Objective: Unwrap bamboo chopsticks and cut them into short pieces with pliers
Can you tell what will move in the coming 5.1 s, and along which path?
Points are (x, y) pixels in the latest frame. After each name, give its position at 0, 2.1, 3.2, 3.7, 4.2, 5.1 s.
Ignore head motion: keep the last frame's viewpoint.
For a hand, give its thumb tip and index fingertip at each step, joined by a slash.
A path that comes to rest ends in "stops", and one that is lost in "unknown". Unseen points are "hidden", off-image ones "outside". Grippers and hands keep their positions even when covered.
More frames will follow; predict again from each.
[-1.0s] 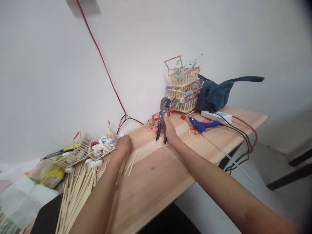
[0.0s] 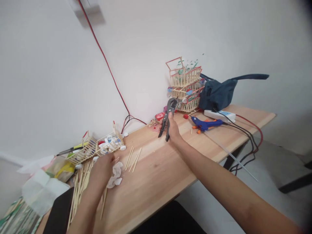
black cutting pliers: (169, 116) (164, 119) (161, 121) stops
bunch of short bamboo pieces: (134, 159) hidden hidden hidden hidden (129, 150)
right hand: (171, 111)/(162, 121) (164, 115)/(157, 126) (161, 117)/(155, 128) (160, 117)/(153, 128) (159, 117)/(153, 128) (158, 119)/(153, 128)

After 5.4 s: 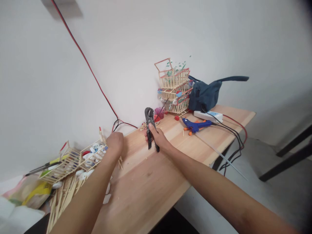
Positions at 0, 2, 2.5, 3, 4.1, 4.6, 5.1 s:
black cutting pliers: (151, 126) (145, 135) stops
right hand: (149, 123)/(145, 133) (140, 137)/(143, 143) stops

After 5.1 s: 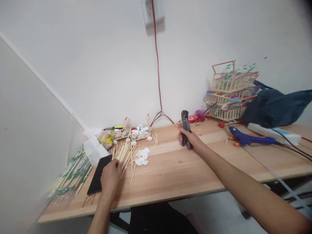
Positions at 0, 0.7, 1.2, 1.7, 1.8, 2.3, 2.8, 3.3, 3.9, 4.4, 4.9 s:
black cutting pliers: (186, 127) (186, 127) (186, 126) (185, 126) (185, 127) (186, 126) (211, 116) (200, 118) (193, 121) (189, 123) (175, 133)
crumpled white tissue: (142, 157) (142, 157) (146, 155) (132, 148) (127, 149) (136, 150) (159, 143) (186, 135) stops
bamboo chopstick piece: hidden hidden hidden hidden hidden hidden hidden (143, 147) (142, 147) (148, 160) (162, 156)
bamboo chopstick piece: hidden hidden hidden hidden hidden hidden hidden (144, 148) (143, 149) (148, 161) (162, 157)
left hand: (120, 163)/(120, 168) (123, 158)/(122, 155) (143, 159)/(146, 154) (131, 148)/(130, 148) (126, 149)/(124, 148) (137, 153)/(132, 150) unknown
right hand: (180, 128)/(180, 134) (180, 129)/(180, 134) (179, 129)/(180, 135) (179, 128)/(179, 135) (178, 128)/(179, 134) (179, 127)/(181, 134) (200, 116)/(199, 123) (191, 120)/(190, 127) (185, 124)/(186, 132) (182, 126)/(184, 134) (171, 139)/(172, 143)

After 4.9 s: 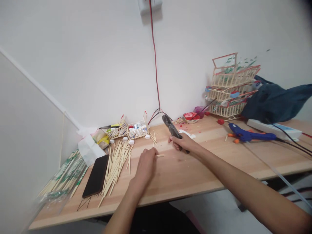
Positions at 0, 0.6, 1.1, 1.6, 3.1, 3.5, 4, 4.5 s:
black cutting pliers: (173, 131) (165, 137) (167, 135) (165, 137) (172, 129) (171, 132) (162, 141) (158, 140)
bamboo chopstick piece: (160, 155) (155, 139) (159, 146) (163, 145) (165, 146) (164, 145) (149, 136) (149, 138)
bamboo chopstick piece: (160, 157) (159, 141) (161, 148) hidden hidden (168, 149) (159, 153) (159, 153)
left hand: (152, 158)/(157, 158) (164, 142)/(162, 145) (161, 144)/(159, 147) (165, 149)/(167, 148) (160, 151)/(162, 144) (164, 145)/(164, 145) (149, 138)/(150, 138) (150, 139)/(151, 140)
right hand: (170, 137)/(170, 142) (165, 148)/(167, 150) (163, 144)/(169, 150) (165, 145)/(166, 145) (167, 138)/(169, 141) (166, 138)/(168, 142) (163, 139)/(161, 152) (160, 144)/(163, 153)

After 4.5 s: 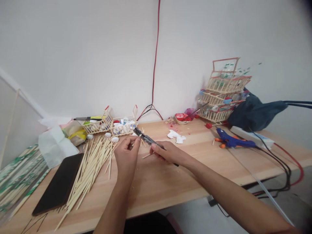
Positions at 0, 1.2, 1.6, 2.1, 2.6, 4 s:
bamboo chopstick piece: (138, 137) (141, 137) (142, 137) (142, 137) (144, 136) (146, 137)
left hand: (139, 139)/(140, 140) (140, 139)/(141, 137) (140, 139)/(141, 136) (130, 134)/(138, 137) (141, 140)/(143, 140) (146, 139)/(147, 141)
right hand: (151, 145)/(152, 155) (152, 145)/(156, 155) (152, 144)/(158, 156) (152, 145)/(164, 154) (153, 146)/(164, 155) (154, 146)/(164, 151)

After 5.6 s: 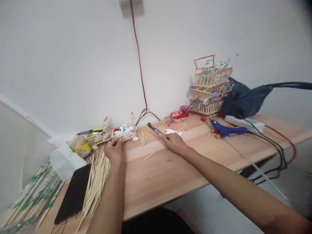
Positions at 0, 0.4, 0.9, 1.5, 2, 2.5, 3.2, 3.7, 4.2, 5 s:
bamboo chopstick piece: (120, 138) (121, 138) (121, 138) (124, 138) (128, 139) (152, 152) (159, 157) (159, 157) (159, 157) hidden
bamboo chopstick piece: (151, 155) (151, 155) (151, 155) (151, 155) (151, 155) (151, 155) (152, 153) (150, 149) (156, 148) (157, 151)
left hand: (120, 139)/(120, 138) (122, 139)/(121, 138) (123, 138)/(123, 138) (124, 137)/(125, 137) (129, 138)/(127, 139) (151, 154)/(151, 155) (149, 153)/(150, 152) (148, 152)/(149, 154) (156, 152)/(155, 153) (154, 155)/(157, 158)

